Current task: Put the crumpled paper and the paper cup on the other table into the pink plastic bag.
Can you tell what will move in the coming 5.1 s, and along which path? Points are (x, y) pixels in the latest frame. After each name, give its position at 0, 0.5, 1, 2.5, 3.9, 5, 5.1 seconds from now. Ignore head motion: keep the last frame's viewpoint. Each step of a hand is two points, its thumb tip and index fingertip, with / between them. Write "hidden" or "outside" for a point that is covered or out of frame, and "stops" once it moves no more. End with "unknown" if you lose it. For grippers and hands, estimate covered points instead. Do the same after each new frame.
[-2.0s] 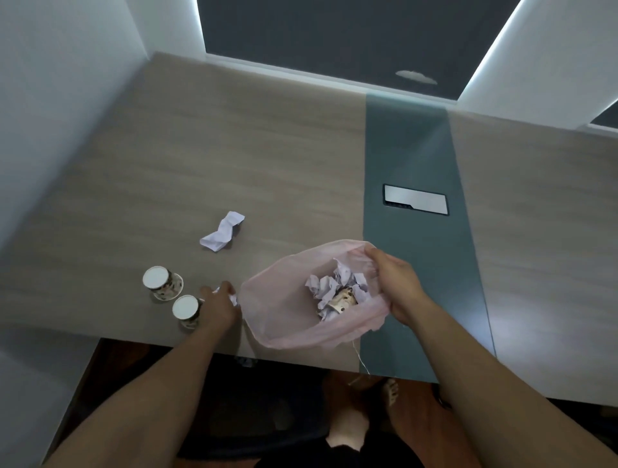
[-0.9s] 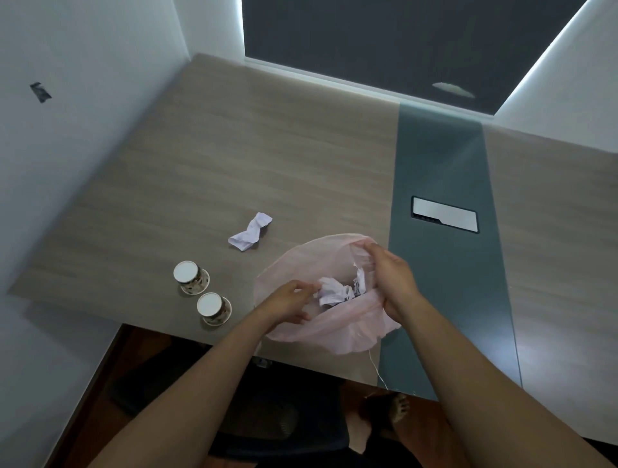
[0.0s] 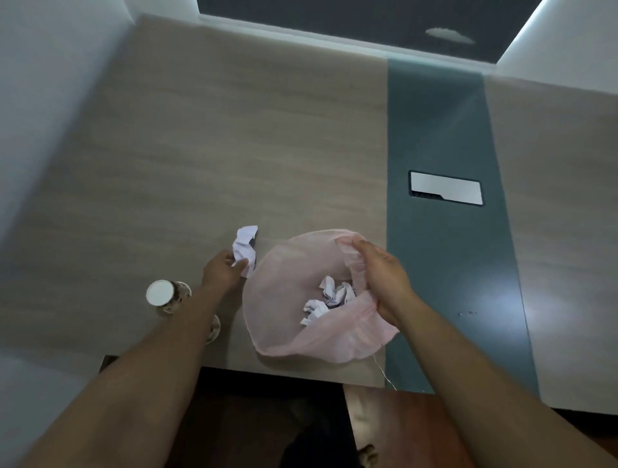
pink plastic bag: (317, 297) (334, 308) (338, 291) (283, 291) (271, 289) (273, 260) (273, 265)
long crumpled white paper: (245, 249) (314, 285) hidden hidden hidden hidden hidden
patterned paper cup: (211, 328) (211, 328) (211, 328) (264, 304) hidden hidden hidden
patterned paper cup: (167, 295) (167, 295) (167, 295) (167, 295) (258, 296) hidden hidden
left hand: (248, 261)/(242, 267) (307, 312)/(301, 309) (344, 358)/(345, 352) (256, 309)/(255, 294) (236, 301)/(240, 290) (190, 280)/(188, 235) (187, 282)/(194, 249)
right hand: (353, 238)/(341, 242) (363, 240)/(350, 249) (377, 237)/(360, 250) (278, 248)/(273, 262) (269, 234)/(254, 246) (334, 249)/(318, 248) (337, 259)/(323, 261)

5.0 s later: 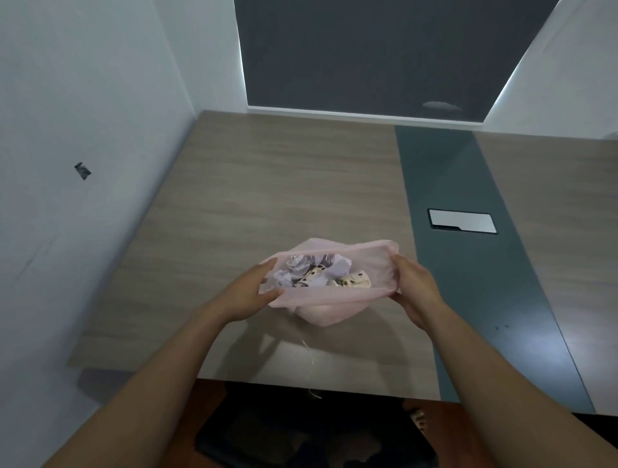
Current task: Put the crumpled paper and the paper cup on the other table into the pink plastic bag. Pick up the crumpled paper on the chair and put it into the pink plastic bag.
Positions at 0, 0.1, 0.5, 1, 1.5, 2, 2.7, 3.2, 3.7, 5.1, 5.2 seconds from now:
pink plastic bag: (330, 283) (330, 287) (326, 296) (326, 296) (326, 296) (326, 296) (326, 296) (326, 296) (326, 296) (276, 428) (268, 452)
black mesh office chair: (314, 431) (314, 431) (314, 431) (339, 459) (333, 461) outside outside outside stops
left hand: (281, 291)/(275, 259) (280, 293)/(282, 268) (289, 340)/(294, 333) outside/(330, 446) outside outside outside outside (305, 458)/(315, 443) outside outside
right hand: (393, 259)/(380, 260) (395, 267)/(383, 270) (415, 318)/(413, 310) outside/(377, 442) outside/(377, 455) outside outside outside (376, 357)/(372, 357) (259, 351)/(274, 350) (250, 370)/(270, 367)

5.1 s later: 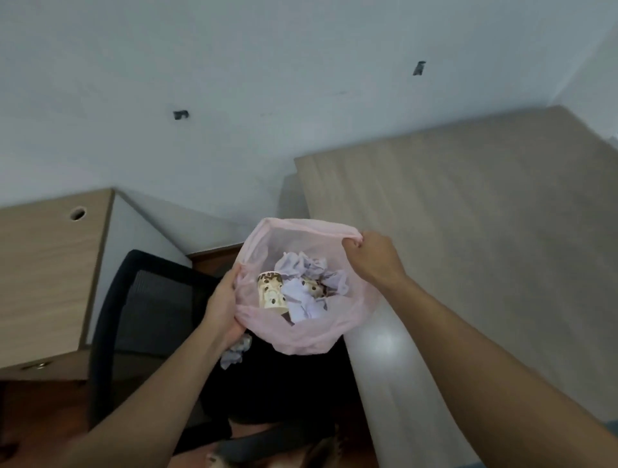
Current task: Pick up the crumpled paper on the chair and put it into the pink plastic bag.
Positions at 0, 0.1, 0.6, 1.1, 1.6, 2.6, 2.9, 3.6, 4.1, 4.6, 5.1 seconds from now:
pink plastic bag: (304, 287) (288, 287) (308, 314) (309, 318) (314, 312) (316, 309) (316, 309) (316, 309) (314, 309) (319, 308) (310, 312)
crumpled white paper ball: (241, 344) (241, 344) (241, 344) (241, 344) (242, 341) (262, 286) (312, 308) hidden hidden hidden hidden
crumpled white paper ball: (230, 359) (230, 359) (230, 359) (230, 359) (230, 359) (230, 359) (230, 359) (226, 349) (258, 304) (304, 309) hidden
left hand: (244, 267)/(258, 273) (226, 270)/(241, 276) (252, 302)/(262, 312) (251, 329)/(259, 334) (244, 336)/(239, 332) (264, 293)/(256, 283) (311, 310)/(308, 303) (247, 355)/(236, 335) (254, 304)/(251, 297) (296, 305)/(283, 297) (272, 293)/(267, 313)
right hand: (352, 241)/(358, 256) (336, 243)/(344, 260) (349, 270)/(354, 279) (345, 281)/(351, 259) (340, 277)/(353, 255) stops

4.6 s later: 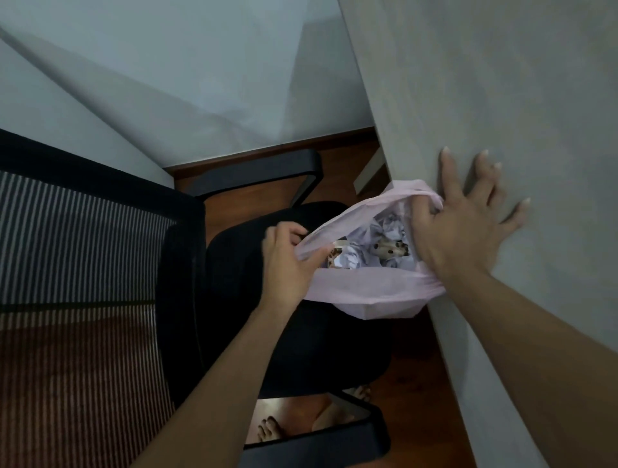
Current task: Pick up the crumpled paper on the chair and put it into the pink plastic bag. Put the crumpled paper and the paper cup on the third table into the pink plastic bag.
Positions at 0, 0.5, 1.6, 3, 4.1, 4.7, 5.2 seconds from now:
pink plastic bag: (372, 254) (354, 263) (467, 246) outside stops
black mesh office chair: (193, 314) (193, 314) (193, 314) (193, 314) (176, 307) (277, 284) (340, 277)
left hand: (332, 249)/(307, 232) (289, 226)/(281, 261) unknown

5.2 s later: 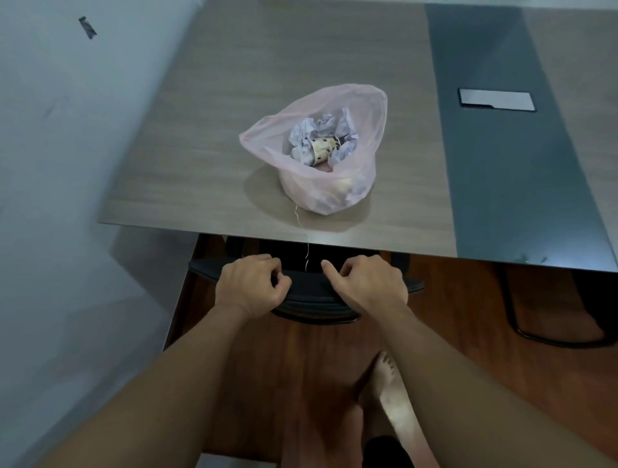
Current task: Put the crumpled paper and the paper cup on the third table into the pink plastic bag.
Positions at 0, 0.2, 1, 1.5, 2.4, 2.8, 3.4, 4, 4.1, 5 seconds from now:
pink plastic bag: (322, 149) (322, 149) (322, 149) (322, 149) (271, 129) (114, 166) outside hidden outside hidden
black mesh office chair: (307, 285) (310, 274) (303, 269) (306, 275) (306, 275) (306, 275) (306, 275) hidden hidden hidden
left hand: (282, 274)/(273, 283) (282, 255)/(271, 263) (278, 246)/(267, 251) (265, 191)/(272, 205) (191, 101)/(210, 128) outside unknown
right hand: (325, 260)/(345, 281) (328, 241)/(346, 262) (320, 235)/(337, 259) (365, 155)/(383, 174) (287, 17)/(289, 40) outside/(112, 27) unknown

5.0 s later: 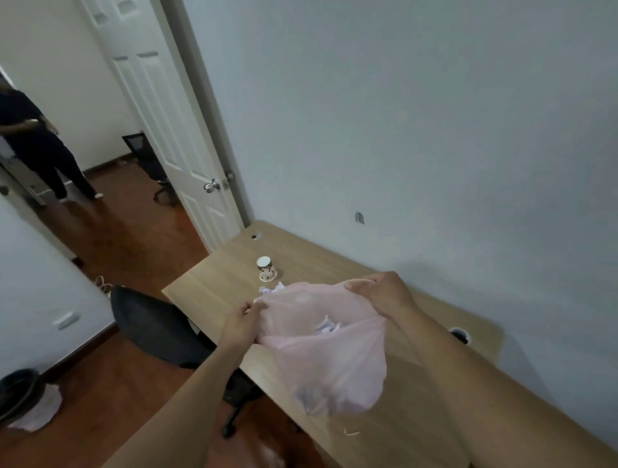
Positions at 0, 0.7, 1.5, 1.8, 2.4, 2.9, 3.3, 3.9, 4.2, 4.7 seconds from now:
pink plastic bag: (325, 345) (308, 341) (302, 329) (296, 317) (298, 312) (301, 313) (304, 314) stops
patterned paper cup: hidden (273, 322) (303, 322) (312, 334) (295, 315) stops
crumpled white paper ball: (266, 290) (266, 290) (266, 290) (266, 290) (276, 290) (298, 270) (318, 318) hidden hidden hidden
crumpled white paper ball: (280, 287) (280, 287) (280, 287) (280, 287) (280, 287) (280, 287) (280, 287) (280, 287) (297, 301) (299, 276)
left hand: (262, 303)/(267, 312) (261, 323)/(266, 304) (285, 302)/(295, 306) (301, 316)/(303, 316) (268, 288)/(271, 282) (290, 266)/(291, 270) (308, 301)/(307, 304) (299, 281)/(303, 279) (293, 306)/(298, 302) (291, 270)/(300, 271)
right hand: (347, 287)/(348, 290) (338, 283)/(344, 300) (336, 275)/(328, 278) (327, 260)/(320, 267) (327, 258)/(322, 264) (334, 261)/(329, 266) (337, 259)/(333, 265) (342, 270)/(339, 275) (342, 273)/(338, 278) (337, 274)/(333, 277)

